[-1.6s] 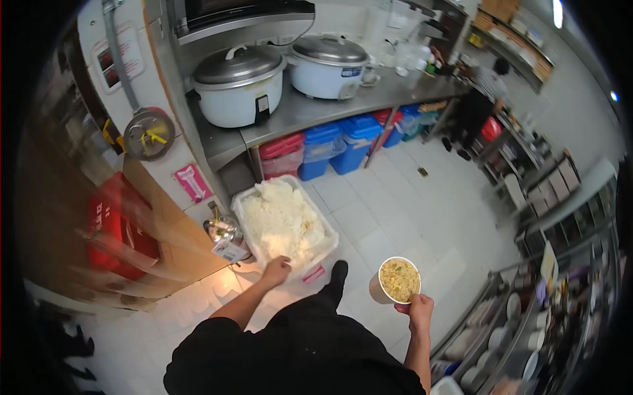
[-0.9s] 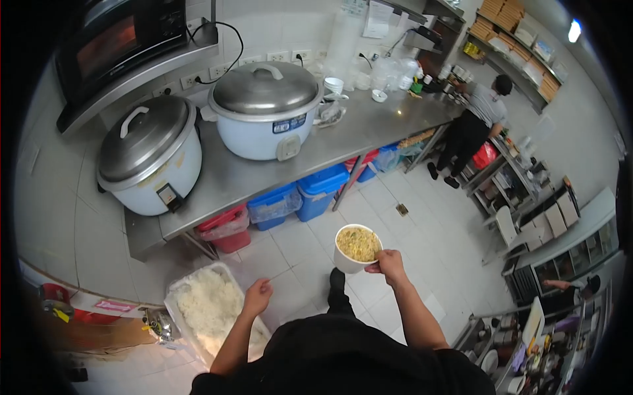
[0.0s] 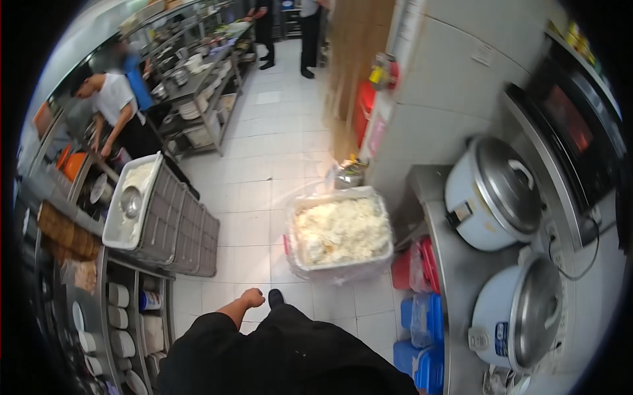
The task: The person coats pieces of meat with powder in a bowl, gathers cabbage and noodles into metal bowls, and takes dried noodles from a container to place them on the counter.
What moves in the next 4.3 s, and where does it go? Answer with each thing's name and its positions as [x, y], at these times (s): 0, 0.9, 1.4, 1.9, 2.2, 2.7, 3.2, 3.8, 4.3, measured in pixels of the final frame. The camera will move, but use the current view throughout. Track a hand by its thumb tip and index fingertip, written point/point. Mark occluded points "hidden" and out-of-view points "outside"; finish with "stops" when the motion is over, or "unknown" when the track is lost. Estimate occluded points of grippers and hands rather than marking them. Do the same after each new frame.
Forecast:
white cloth: hidden [201, 68] [201, 68] [201, 68] [201, 68] [201, 68] [201, 68] [199, 70] [198, 81]
left hand: [263, 296]/[261, 295] [196, 267]/[196, 272] [194, 182]/[195, 185] [198, 157]/[198, 161] [201, 128]/[202, 131] [203, 125]/[203, 128] [206, 82]/[205, 85] [205, 67]/[204, 69] [198, 77]/[196, 80]
right hand: [458, 365]/[461, 364] [270, 189]/[273, 195] [223, 125]/[225, 127] [283, 126]/[283, 129] [267, 107]/[266, 110] [270, 82]/[270, 84] [240, 79]/[240, 82] [201, 61]/[199, 61] [197, 67]/[195, 68]

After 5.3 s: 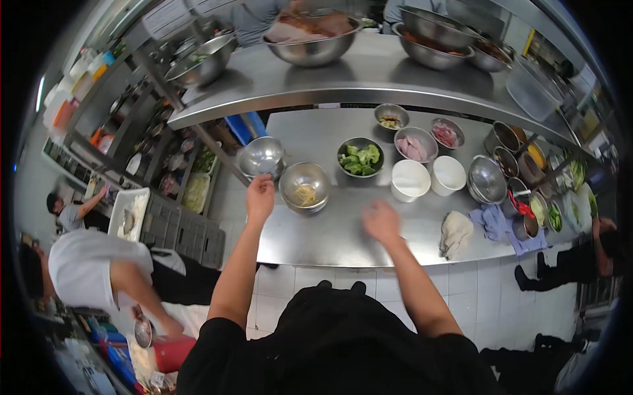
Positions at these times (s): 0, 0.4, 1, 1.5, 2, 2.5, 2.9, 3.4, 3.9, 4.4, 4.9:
steel bowl with ginger strips: [305, 186] [306, 186] [307, 185] [388, 218] [422, 215] [422, 215] [422, 215] [422, 215] hidden hidden hidden
steel mixing bowl: [262, 158] [262, 158] [263, 156] [263, 155] [261, 152] [265, 178] [266, 234] [227, 208] [223, 189] [221, 193] [202, 194]
left hand: [272, 181]/[271, 175] [263, 189]/[262, 183] [264, 173]/[266, 166] [261, 171]/[263, 168] [260, 158]/[260, 156] [238, 197]/[241, 193] [175, 204]/[181, 197] [207, 195]/[208, 194] [199, 195]/[194, 196] [204, 189]/[194, 191] [199, 187]/[198, 191]
right hand: [366, 207]/[375, 198] [329, 178]/[331, 174] [326, 178]/[329, 173] [397, 229]/[403, 231] [391, 238]/[396, 243] [271, 190]/[270, 191] [258, 242]/[264, 233] [220, 207]/[226, 203] [221, 186]/[226, 185] [224, 192]/[230, 191] [204, 188]/[209, 189]

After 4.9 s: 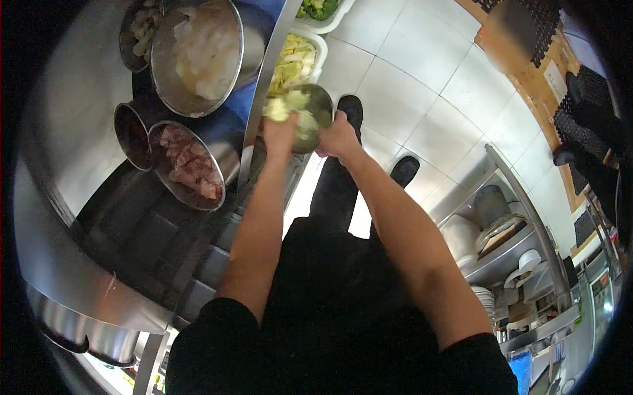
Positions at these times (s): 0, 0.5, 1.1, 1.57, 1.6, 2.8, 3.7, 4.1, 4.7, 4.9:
steel mixing bowl: [304, 118] [331, 113] [323, 108] [328, 113] [326, 112] [431, 301] [462, 323] [466, 342] [469, 380] outside
handful of chopped cabbage: [288, 107] [331, 111] [322, 107] [327, 113] [325, 113] [427, 312] [461, 335] [462, 357] [465, 392] outside
left hand: [300, 109]/[291, 107] [298, 56]/[282, 47] [295, 77]/[284, 75] [289, 93]/[277, 86] [294, 100]/[281, 91] outside/[478, 378] unknown
right hand: [323, 128]/[334, 116] [347, 121]/[353, 110] [340, 118]/[345, 105] [342, 122]/[346, 109] [340, 122]/[343, 108] [454, 327]/[455, 302] [459, 362]/[477, 334] [463, 379]/[484, 352] outside/[479, 377] outside

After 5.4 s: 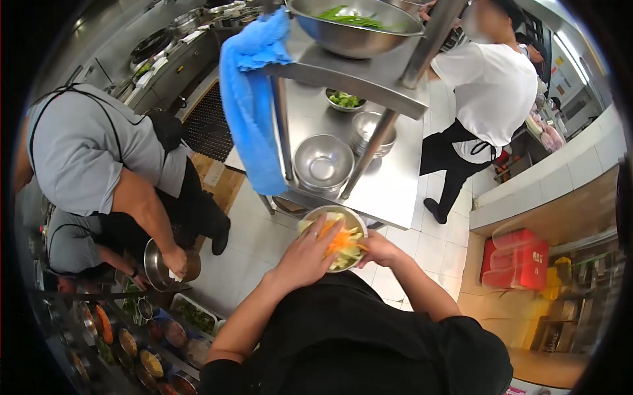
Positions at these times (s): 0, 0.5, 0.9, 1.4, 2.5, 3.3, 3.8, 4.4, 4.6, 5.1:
steel mixing bowl: [333, 238] [419, 158] [411, 135] [409, 142] hidden hidden hidden hidden hidden hidden
steel mixing bowl: [373, 131] [373, 131] [373, 131] [373, 131] hidden [211, 282] [207, 298] [201, 307] [201, 309] [188, 314]
handful of chopped cabbage: [336, 247] [418, 158] [412, 136] hidden hidden hidden hidden hidden hidden hidden
handful of shredded carrot: [338, 239] [418, 156] [410, 130] hidden hidden hidden hidden hidden hidden hidden
raw shrimp: hidden hidden hidden hidden hidden hidden hidden [195, 309] [194, 310] [181, 315]
left hand: [331, 250]/[334, 220] [282, 282]/[273, 280] [283, 337]/[280, 334] [258, 326]/[255, 326] [144, 307]/[142, 309] [143, 313]/[143, 312] [140, 311]/[141, 311] [164, 357]/[165, 361] [165, 354]/[165, 358] [164, 337]/[166, 338]
right hand: [355, 240]/[347, 236] [425, 167]/[418, 164] [394, 133]/[401, 137] [386, 121]/[394, 129] [299, 248]/[302, 238] [201, 272]/[201, 268] [195, 288]/[196, 287] [192, 299]/[194, 299] [192, 301]/[193, 300] [182, 305]/[182, 304]

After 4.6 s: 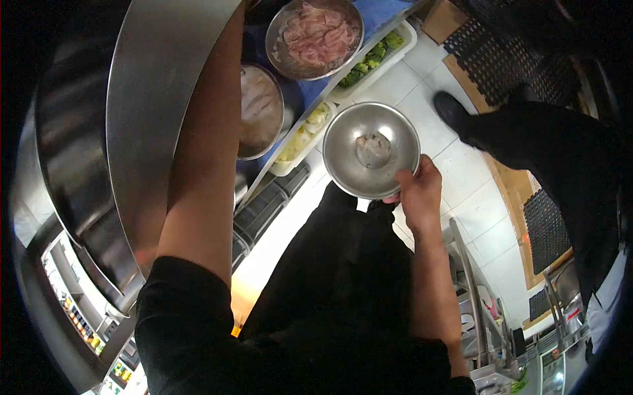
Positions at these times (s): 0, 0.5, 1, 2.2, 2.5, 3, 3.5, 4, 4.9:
steel mixing bowl: [371, 150] [367, 118] [378, 129] [372, 146] [365, 150] [362, 151] [366, 127] [378, 121] [429, 142]
raw shrimp: [373, 148] [370, 115] [376, 134] [371, 152] [363, 157] [361, 157] hidden hidden hidden
handful of white strips: hidden [288, 33] [385, 123] [376, 140] [369, 144] [365, 144] [372, 123] [382, 120] [430, 139]
handful of white round slices: hidden hidden hidden [208, 40] [207, 46] [198, 57] [379, 108] [393, 102] [444, 126]
left hand: outside [289, 26]/[288, 22] outside [214, 48]/[204, 34] [202, 53]/[198, 53] [198, 54]/[198, 50] [213, 54]/[203, 50] [290, 45]/[287, 40] outside
right hand: [400, 165]/[400, 165] [399, 138]/[403, 143] [406, 150]/[409, 153] [402, 163]/[402, 162] [395, 165]/[398, 168] [392, 163]/[393, 166] [398, 146]/[400, 147] [409, 140]/[412, 143] [448, 166]/[452, 166]

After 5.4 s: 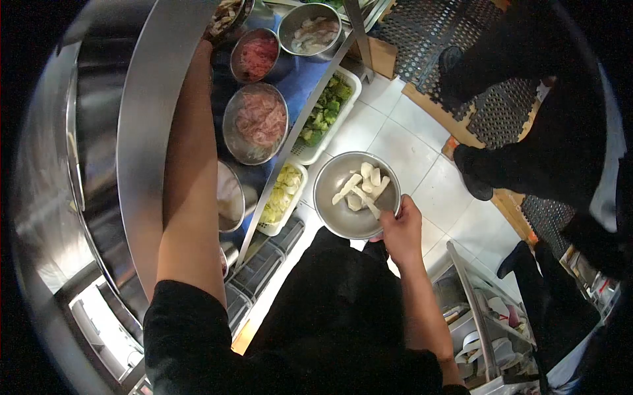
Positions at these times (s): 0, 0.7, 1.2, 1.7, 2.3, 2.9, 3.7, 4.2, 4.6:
steel mixing bowl: [356, 195] [354, 191] [389, 302] outside outside outside outside stops
handful of white strips: [359, 193] [356, 189] [402, 321] hidden hidden hidden hidden hidden hidden
handful of sliced mushrooms: [224, 20] [254, 91] [389, 306] outside outside outside outside stops
left hand: [199, 24]/[197, 25] [255, 78]/[257, 62] [378, 377]/[400, 353] outside outside outside outside outside outside
right hand: [382, 208]/[387, 209] [382, 211]/[383, 206] [407, 341]/[411, 327] outside outside outside outside/[342, 394] outside outside

